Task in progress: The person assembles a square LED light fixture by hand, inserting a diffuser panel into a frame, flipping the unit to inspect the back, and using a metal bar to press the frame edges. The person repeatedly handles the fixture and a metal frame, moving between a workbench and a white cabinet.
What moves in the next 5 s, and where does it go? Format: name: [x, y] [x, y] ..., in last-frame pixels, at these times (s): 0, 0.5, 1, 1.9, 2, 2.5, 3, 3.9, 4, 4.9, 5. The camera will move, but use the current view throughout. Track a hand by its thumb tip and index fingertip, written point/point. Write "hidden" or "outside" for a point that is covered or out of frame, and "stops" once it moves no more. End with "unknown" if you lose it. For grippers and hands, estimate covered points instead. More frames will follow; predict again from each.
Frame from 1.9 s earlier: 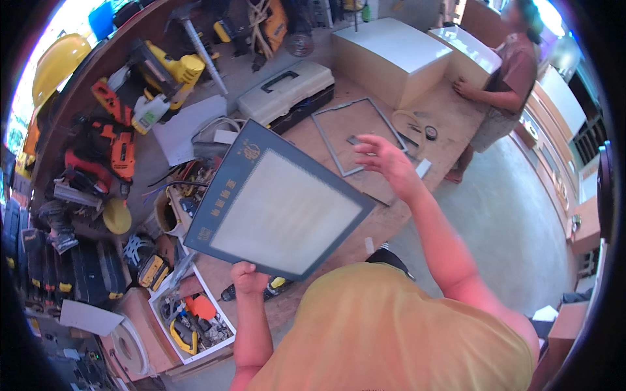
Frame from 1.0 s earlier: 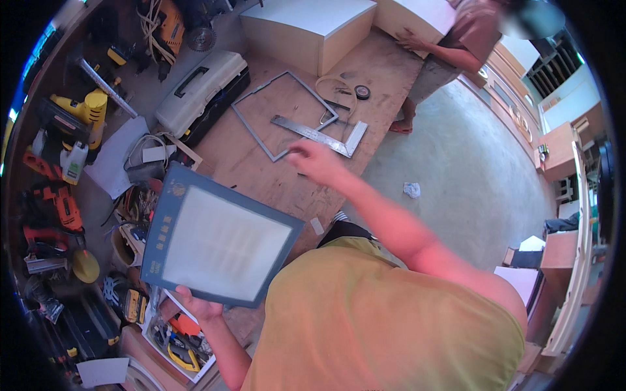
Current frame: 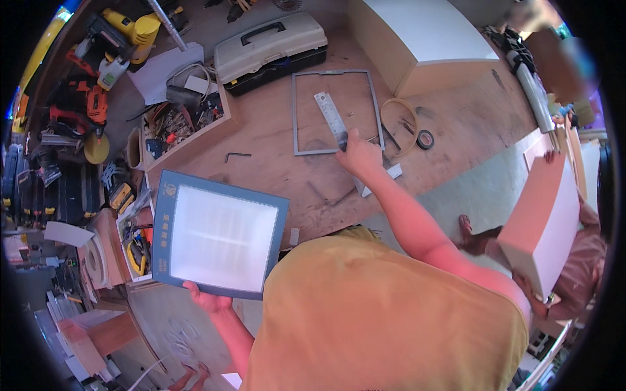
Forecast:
square LED light fixture with blue-gray border: [219, 237] [186, 255] [210, 234] [246, 192] [240, 196] [247, 193] [215, 235] [183, 254] [184, 254] [198, 246] [197, 248]
thin gray square frame: [336, 111] [336, 111] [335, 112] [242, 184] [237, 187] [235, 196] [214, 232] [185, 251] [185, 251] [198, 246] [198, 247]
steel L-shaped try square: [342, 139] [236, 198] [241, 187] stops
dark metal bracket bar: [340, 198] [340, 198] [340, 198] [340, 198] [340, 198] [340, 198] [340, 198] [360, 152] [360, 149] [364, 148] [365, 146]
left hand: [183, 283]/[193, 257] [167, 309]/[173, 278] [178, 280]/[187, 254] [206, 219]/[229, 196] [203, 225]/[224, 197] [212, 235]/[226, 214] [187, 281]/[191, 262] [178, 301]/[182, 278] [178, 301]/[181, 277] [185, 292]/[188, 270] [187, 294]/[190, 270]
right hand: [336, 155]/[349, 142] [234, 201]/[242, 191] [344, 155]/[343, 144] [316, 192]/[318, 191] [314, 192]/[314, 191] [310, 199]/[298, 199] [399, 166]/[395, 155] [367, 150]/[361, 145] stops

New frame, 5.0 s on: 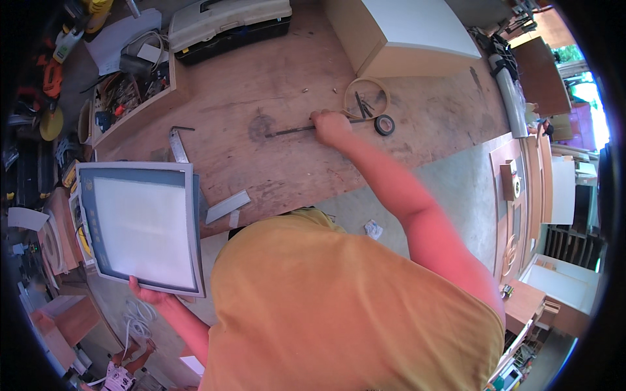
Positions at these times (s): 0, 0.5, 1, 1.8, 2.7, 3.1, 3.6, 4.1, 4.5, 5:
square LED light fixture with blue-gray border: [140, 228] [140, 233] [135, 238] [141, 283] [146, 342] [153, 350] [144, 374] [143, 375] [143, 386] outside
thin gray square frame: [139, 228] [139, 233] [134, 239] [140, 287] [144, 345] [150, 354] [139, 377] [140, 378] [140, 389] outside
steel L-shaped try square: [184, 161] [184, 161] [184, 161] [206, 171] [108, 277] [111, 348] [95, 345] [105, 358] [112, 380] [111, 388]
dark metal bracket bar: [319, 126] [306, 122] [279, 119] [212, 223] [99, 344] [108, 385] [88, 369] [98, 376] outside outside
left hand: [131, 277]/[134, 252] [132, 283]/[134, 257] [130, 296]/[125, 274] [164, 336]/[154, 315] [173, 371]/[165, 358] [174, 378]/[169, 369] outside/[154, 389] [152, 388]/[152, 383] outside outside
right hand: [319, 129]/[316, 119] [313, 126]/[314, 120] [316, 121]/[312, 118] [254, 191]/[244, 175] [142, 304]/[120, 286] [131, 356]/[119, 348] [102, 345]/[95, 338] [106, 357]/[102, 350] [109, 375]/[107, 371] [109, 382]/[107, 379]

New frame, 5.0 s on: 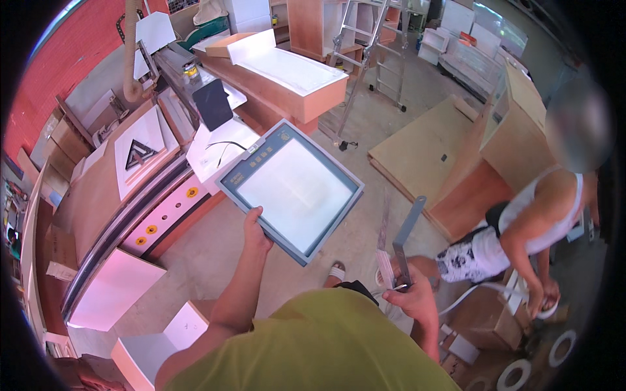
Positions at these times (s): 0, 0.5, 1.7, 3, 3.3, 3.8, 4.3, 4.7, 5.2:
square LED light fixture with blue-gray border: [291, 190] [309, 111] [300, 91] [310, 86] stops
thin gray square frame: [291, 190] [318, 93] [306, 73] [310, 79] [309, 81] [309, 78] [306, 51] [292, 42] [263, 48]
steel L-shaped try square: [383, 238] [408, 123] [333, 48] [268, 68] stops
dark metal bracket bar: [405, 230] [422, 129] [330, 47] [277, 70] [279, 73] [283, 76] [288, 67] stops
left hand: [259, 205]/[267, 197] [292, 111]/[295, 111] [303, 91]/[299, 95] [322, 89]/[321, 99] [324, 91]/[331, 97] [325, 87]/[330, 94] [316, 81]/[320, 87] [299, 59]/[296, 66] [325, 91]/[320, 94]
right hand: [382, 295]/[394, 277] [412, 172]/[421, 166] [353, 59]/[351, 56] [286, 70]/[282, 68] [283, 73]/[282, 74] [283, 76]/[281, 77] [303, 38]/[299, 53] [294, 41]/[287, 41] [272, 53]/[269, 50]

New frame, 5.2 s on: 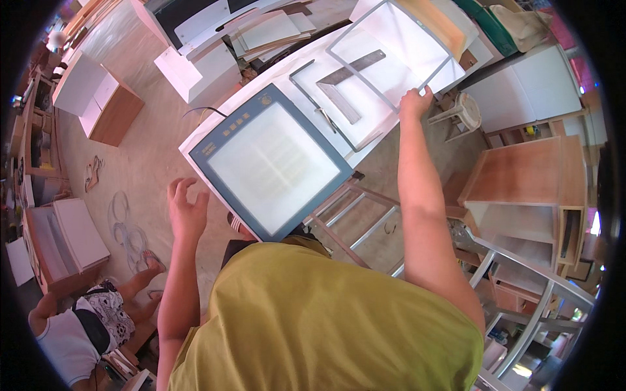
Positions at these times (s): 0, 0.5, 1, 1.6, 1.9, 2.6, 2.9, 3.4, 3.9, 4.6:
square LED light fixture with blue-gray border: [271, 162] [271, 162] [271, 162] [271, 162] [271, 162] [272, 162] [271, 162] [262, 158] [253, 161] [259, 158]
thin gray square frame: [389, 55] [363, 81] stops
steel L-shaped try square: [342, 74] [342, 74] [339, 75] [341, 76] [337, 82] [341, 76] [365, 53] [406, 88] [417, 128] [310, 184]
left hand: [203, 192]/[193, 181] [202, 224]/[194, 214] [209, 224]/[201, 214] [213, 227]/[206, 219] [216, 227]/[208, 218] [239, 195]/[233, 188] [234, 192]/[229, 185] [211, 173]/[212, 164] [200, 155]/[205, 143] [194, 164]/[228, 143]
right hand: [410, 88]/[422, 84] [381, 95]/[390, 88] [344, 119]/[352, 112] [351, 113]/[356, 95] [358, 108]/[357, 92] [377, 104]/[367, 89] [423, 119]/[415, 94] [407, 186]/[420, 136] [415, 205]/[409, 183] [358, 218]/[338, 215]

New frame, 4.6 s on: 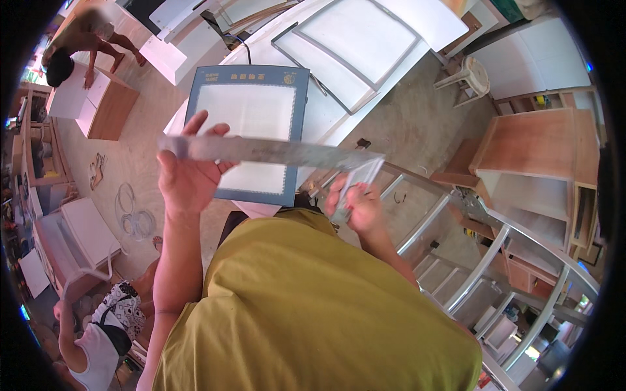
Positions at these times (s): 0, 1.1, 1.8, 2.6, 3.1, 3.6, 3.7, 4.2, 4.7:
square LED light fixture with blue-gray border: [246, 129] [246, 129] [257, 145] [242, 136] [244, 129] [243, 133] [242, 133] [247, 133] [251, 139]
steel L-shaped try square: [298, 154] [375, 198] [340, 242] [341, 222] [337, 225] [334, 226] [329, 224] [328, 245] [333, 235]
left hand: [167, 146]/[202, 118] [219, 155]/[221, 136] [196, 172]/[200, 154] [285, 203]/[288, 200] [285, 198]/[288, 198] [284, 195]/[286, 195] [283, 190]/[283, 190] [167, 131]/[172, 141] [192, 158]/[199, 151]
right hand: [356, 189]/[335, 186] [367, 197]/[365, 191] [336, 251]/[345, 234] [338, 219]/[336, 215] [339, 229]/[338, 221] [334, 231]/[335, 224] [330, 232]/[331, 225] [315, 246]/[323, 230] [317, 237]/[319, 218]

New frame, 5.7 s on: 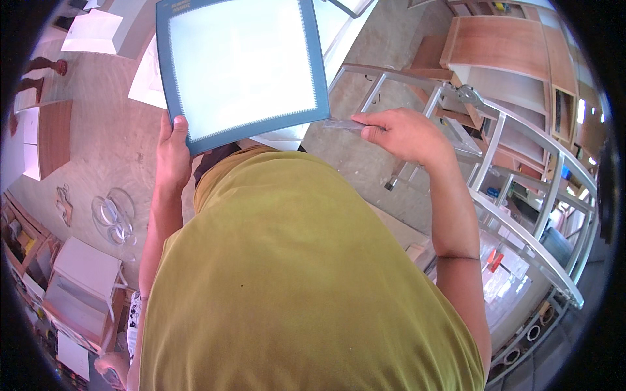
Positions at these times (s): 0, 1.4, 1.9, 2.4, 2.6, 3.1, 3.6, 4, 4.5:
steel L-shaped try square: [381, 129] [406, 119] [401, 132] [400, 131] [399, 130] [418, 139] [414, 142] [411, 143] [409, 141]
right hand: [364, 133]/[357, 119] [387, 127]/[399, 115] [384, 128]/[359, 110] [386, 127]/[351, 116] [385, 125]/[351, 117] [377, 130]/[348, 121] [373, 135]/[343, 119] [376, 135]/[340, 117] [373, 135]/[344, 121]

